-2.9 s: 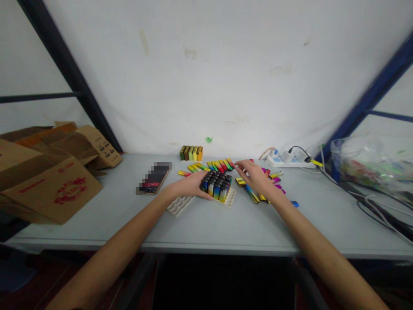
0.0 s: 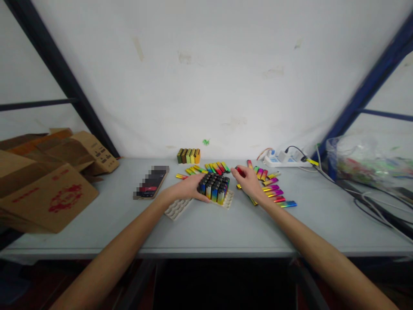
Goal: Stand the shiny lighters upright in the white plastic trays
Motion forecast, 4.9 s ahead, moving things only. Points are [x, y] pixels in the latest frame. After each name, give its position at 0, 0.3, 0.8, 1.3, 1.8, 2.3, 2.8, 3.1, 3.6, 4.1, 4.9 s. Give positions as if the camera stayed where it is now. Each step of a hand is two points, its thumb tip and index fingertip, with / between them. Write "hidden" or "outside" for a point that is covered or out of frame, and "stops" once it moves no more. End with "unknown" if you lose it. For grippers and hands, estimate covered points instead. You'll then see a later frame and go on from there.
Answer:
shiny red and gold lighter: [241, 171] [240, 171] [238, 171] [234, 182] [232, 187] stops
shiny blue and gold lighter: hidden hidden hidden hidden hidden hidden hidden [243, 181] [244, 180] [238, 168] [245, 166]
right hand: [231, 168]/[240, 178] [233, 170]/[239, 178] [229, 169]/[229, 172] [230, 181]/[233, 183] [231, 182]/[235, 184] [231, 185]/[234, 187] [231, 182]/[232, 184] [248, 174]/[244, 173] [246, 182]/[242, 180] [239, 170]/[237, 167] [243, 160]/[238, 169]

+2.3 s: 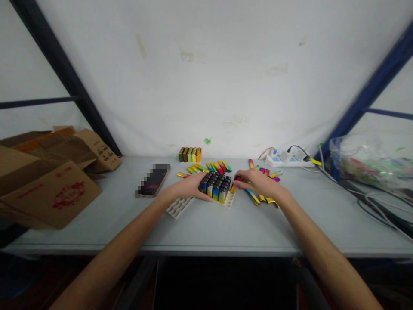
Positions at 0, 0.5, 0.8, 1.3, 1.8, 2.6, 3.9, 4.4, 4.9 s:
shiny blue and gold lighter: hidden hidden [245, 180] [245, 180] [240, 167] [247, 166] [239, 166] [236, 179] [234, 184]
right hand: [233, 184]/[236, 186] [233, 181]/[234, 183] [250, 173]/[245, 172] [247, 182]/[243, 179] [240, 169]/[239, 166] [245, 159]/[240, 168] [238, 163]/[237, 168] [232, 182]/[238, 178] [232, 189]/[233, 181]

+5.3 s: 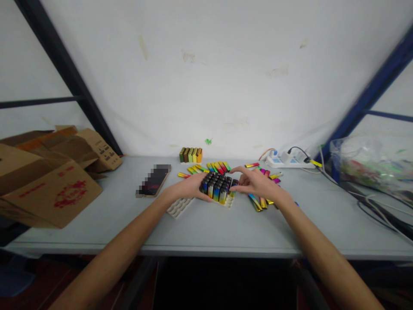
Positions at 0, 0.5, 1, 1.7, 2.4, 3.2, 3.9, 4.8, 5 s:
bunch of loose rainbow lighters: [212, 168] [212, 168] [207, 169] [225, 170] [230, 170] stops
left hand: [212, 203]/[215, 179] [184, 178]/[193, 167] [189, 176]/[203, 171] [202, 172]/[214, 168] [205, 172]/[214, 164] [208, 202]/[217, 171] [212, 201]/[216, 174] stops
right hand: [231, 190]/[229, 176] [240, 166]/[236, 166] [214, 172]/[209, 167] [234, 173]/[230, 169] [242, 172]/[238, 166] [250, 172]/[248, 170] [246, 160]/[245, 167] [242, 168]/[246, 176] [241, 167]/[246, 176]

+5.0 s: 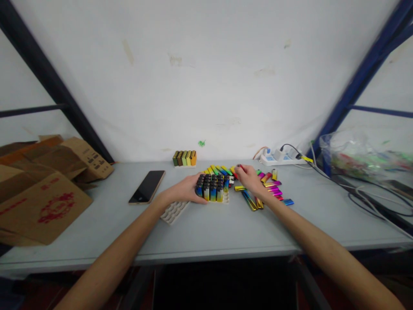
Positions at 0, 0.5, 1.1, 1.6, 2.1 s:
shiny pink and gold lighter: [241, 169] [238, 166] [228, 184] [226, 187] [227, 188]
right hand: [235, 168]/[240, 176] [233, 168]/[238, 174] [228, 187]/[233, 182] [225, 189]/[231, 183] [238, 175]/[236, 173]

